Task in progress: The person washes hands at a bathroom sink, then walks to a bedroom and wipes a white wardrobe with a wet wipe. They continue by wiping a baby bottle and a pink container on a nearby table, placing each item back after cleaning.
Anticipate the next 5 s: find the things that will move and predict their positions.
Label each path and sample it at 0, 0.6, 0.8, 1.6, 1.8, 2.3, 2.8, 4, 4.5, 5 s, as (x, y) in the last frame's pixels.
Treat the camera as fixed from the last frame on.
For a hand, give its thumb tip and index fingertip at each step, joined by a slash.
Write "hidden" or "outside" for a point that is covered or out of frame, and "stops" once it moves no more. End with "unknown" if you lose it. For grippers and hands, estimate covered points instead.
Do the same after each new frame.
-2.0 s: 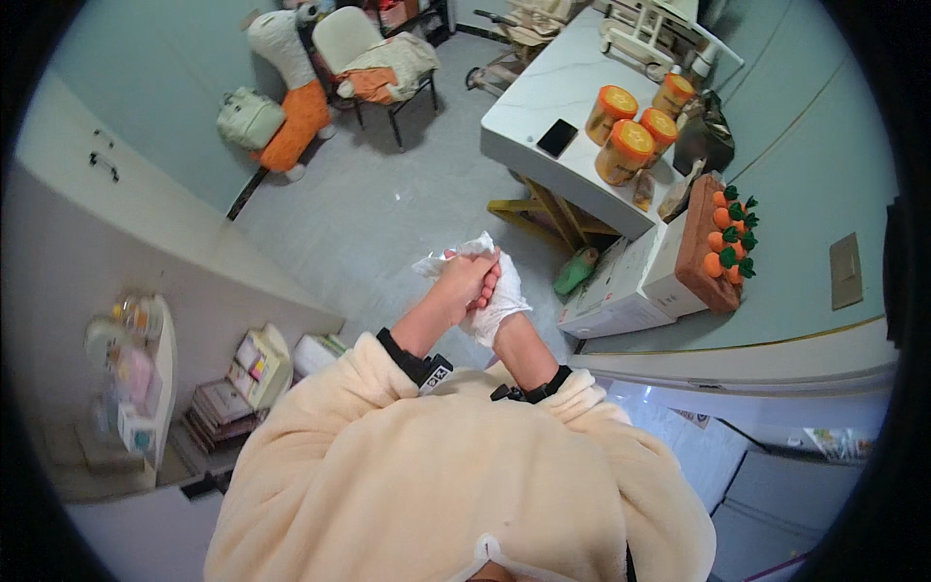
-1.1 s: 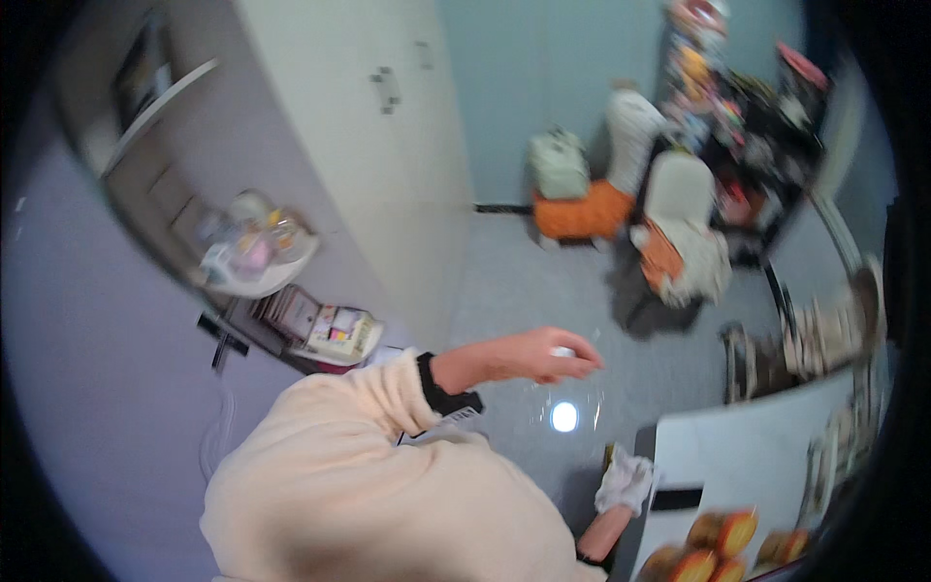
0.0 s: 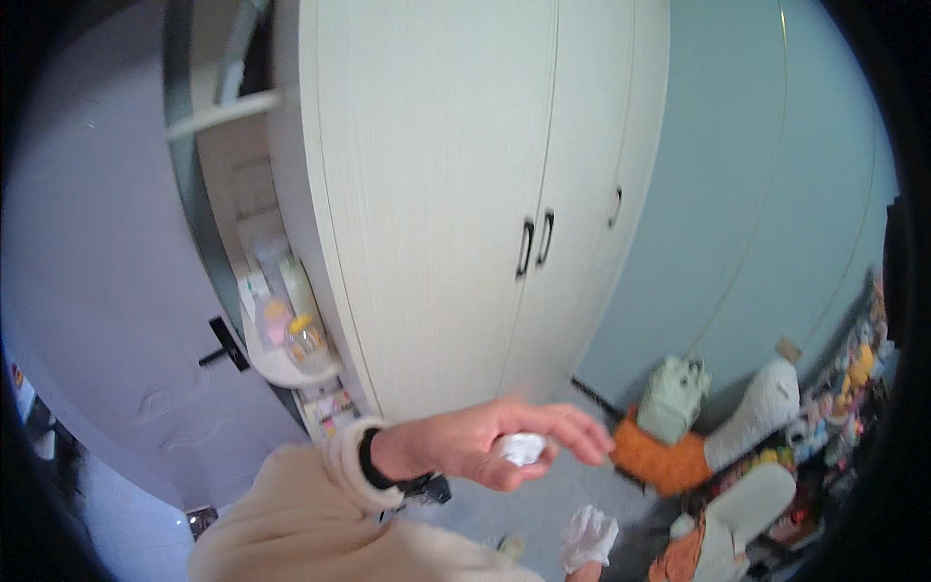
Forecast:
large white wet wipe: (589, 537) (604, 395) (624, 325) (531, 35) outside outside (322, 12) outside outside (357, 88)
small crumpled white wipe scrap: (521, 448) (542, 350) (509, 351) (298, 441) (294, 466) (322, 443) (348, 379) (332, 319) (336, 317) (331, 335)
left hand: (506, 487)/(594, 457) (565, 347)/(574, 339) (535, 347)/(542, 338) (300, 415)/(306, 405) (282, 439)/(287, 433) (314, 413)/(320, 409) (357, 354)/(365, 352) (339, 296)/(320, 276) (345, 297)/(325, 278) (350, 317)/(326, 289)
right hand: (616, 521)/(601, 515) (628, 381)/(604, 379) (633, 299)/(621, 303) outside/(540, 5) outside outside outside outside outside (375, 142)/(340, 80)

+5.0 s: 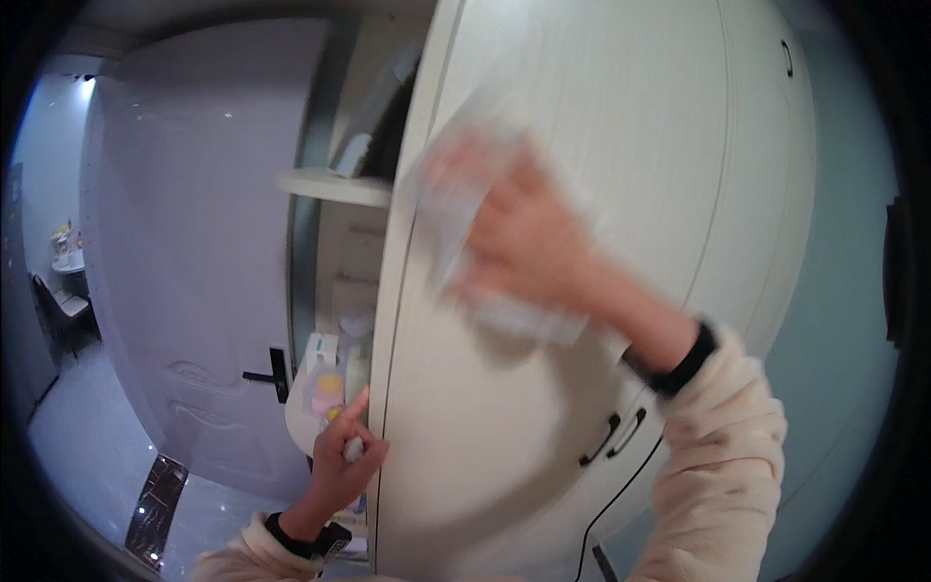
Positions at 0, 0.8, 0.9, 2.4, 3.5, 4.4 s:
large white wet wipe: (473, 218) (591, 401) (591, 407) (614, 315) (647, 163) (648, 91)
small crumpled white wipe scrap: (354, 448) (405, 524) (411, 526) (436, 540) hidden hidden
left hand: (380, 442)/(371, 406) (431, 510)/(424, 498) (435, 511)/(428, 499) (459, 527)/(455, 524) (559, 475)/(577, 451) (580, 456)/(580, 448)
right hand: (476, 286)/(454, 203) (586, 411)/(566, 373) (590, 413)/(566, 379) (613, 294)/(619, 263) (648, 131)/(661, 81) (652, 64)/(652, 27)

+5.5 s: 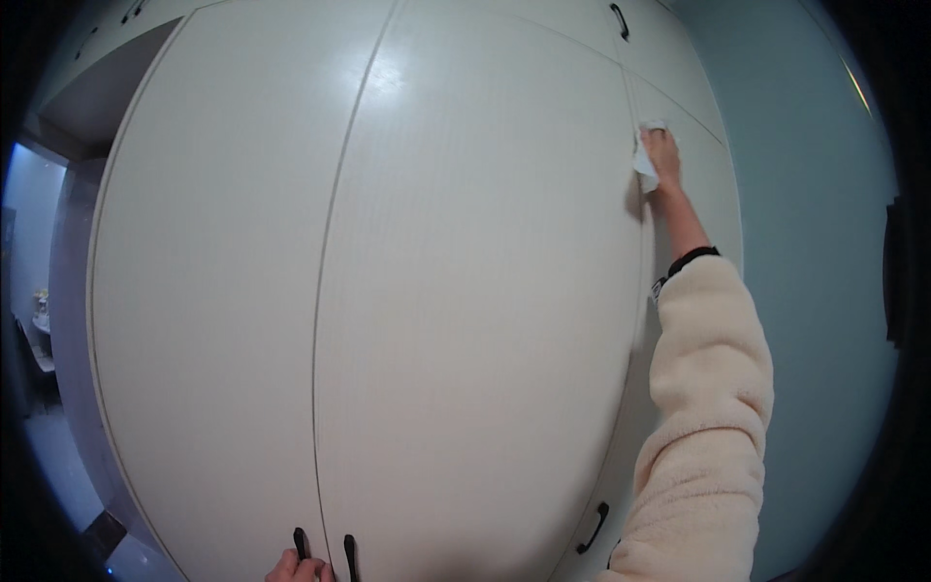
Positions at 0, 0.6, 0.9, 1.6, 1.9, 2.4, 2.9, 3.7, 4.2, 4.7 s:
large white wet wipe: (646, 157) (602, 427) (628, 312) (705, 224) (678, 186) (593, 99) (719, 194) (678, 430) (642, 488) (621, 500)
left hand: (322, 567)/(320, 567) outside/(332, 574) outside (566, 545)/(588, 511) (553, 542)/(576, 511) (570, 555)/(580, 522) (560, 555)/(572, 522) (552, 537)/(578, 503) (536, 559)/(561, 529) outside/(542, 571)
right hand: (637, 143)/(649, 138) (589, 425)/(610, 380) (629, 276)/(643, 243) (709, 199)/(720, 199) (683, 155)/(685, 162) (596, 63)/(601, 43) (710, 178)/(715, 172) (682, 393)/(686, 390) (636, 450)/(646, 416) (612, 479)/(635, 464)

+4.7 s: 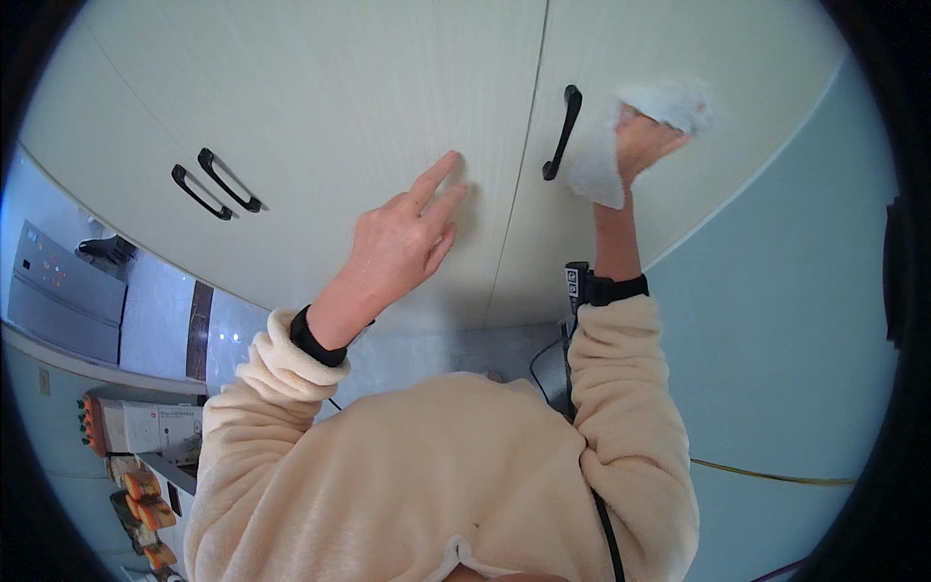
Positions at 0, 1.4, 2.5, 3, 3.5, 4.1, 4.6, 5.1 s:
large white wet wipe: (628, 134) (602, 229) (600, 252) hidden hidden hidden hidden hidden
small crumpled white wipe scrap: hidden (527, 167) (530, 156) (511, 158) (515, 171) (516, 171) (517, 171) (449, 184)
left hand: (445, 227)/(462, 192) (555, 165)/(545, 153) (555, 157)/(549, 145) (540, 163)/(540, 145) (533, 176)/(535, 161) (535, 181)/(533, 180) (540, 182)/(535, 166) (470, 191)/(471, 171)
right hand: (620, 94)/(656, 87) (589, 224)/(620, 206) (607, 245)/(630, 232) unknown

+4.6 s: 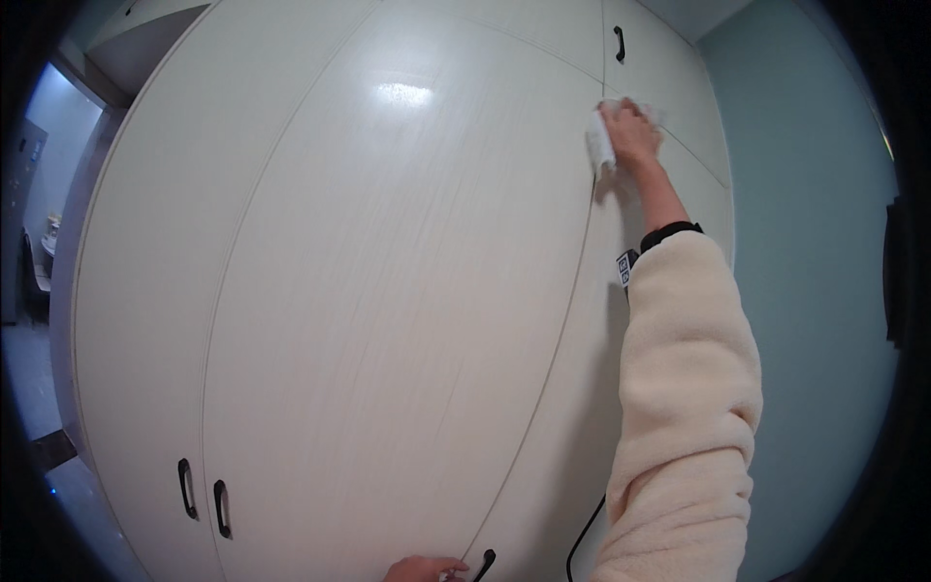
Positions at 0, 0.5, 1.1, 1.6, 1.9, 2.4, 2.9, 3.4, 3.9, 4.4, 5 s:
large white wet wipe: (608, 135) (499, 293) (356, 538) (328, 329) (227, 450) (423, 430) (456, 538) (436, 554) outside outside outside
small crumpled white wipe scrap: (448, 576) (390, 576) outside outside outside outside outside (204, 574) (184, 532) (223, 559) hidden
left hand: outside/(460, 573) outside/(407, 570) outside outside outside outside outside outside/(230, 579) (209, 545)/(213, 535) (251, 575)/(257, 563) outside
right hand: (599, 107)/(615, 110) (479, 280)/(502, 253) (359, 550)/(318, 517) (306, 283)/(319, 220) (233, 450)/(201, 400) (460, 426)/(473, 381) (476, 503)/(492, 477) (382, 528)/(414, 518) (420, 575)/(452, 569) outside outside

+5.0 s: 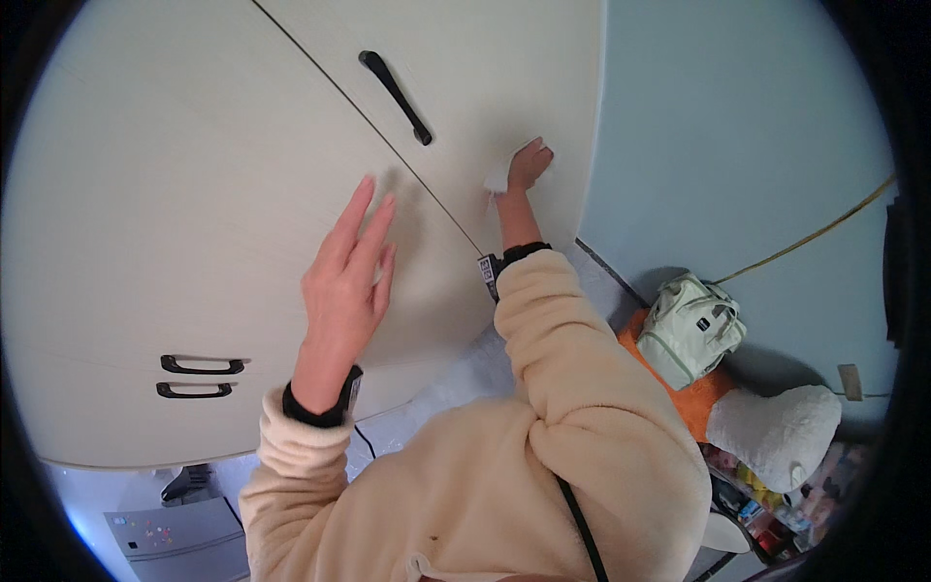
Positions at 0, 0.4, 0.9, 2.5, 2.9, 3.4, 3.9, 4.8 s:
large white wet wipe: (509, 172) (487, 14) (531, 183) (534, 174) (531, 167) (536, 169) (522, 131) (453, 176)
left hand: (377, 250)/(391, 205) (375, 183)/(415, 119) (371, 185)/(405, 126) (386, 193)/(400, 139) (394, 191)/(403, 140) (391, 194)/(405, 132) (381, 197)/(394, 151) (400, 216)/(425, 176)
right hand: (538, 138)/(540, 146) outside (543, 147)/(554, 150) (555, 142)/(552, 149) (554, 135)/(553, 146) (554, 137)/(552, 140) (491, 117)/(501, 112) (409, 185)/(446, 167)

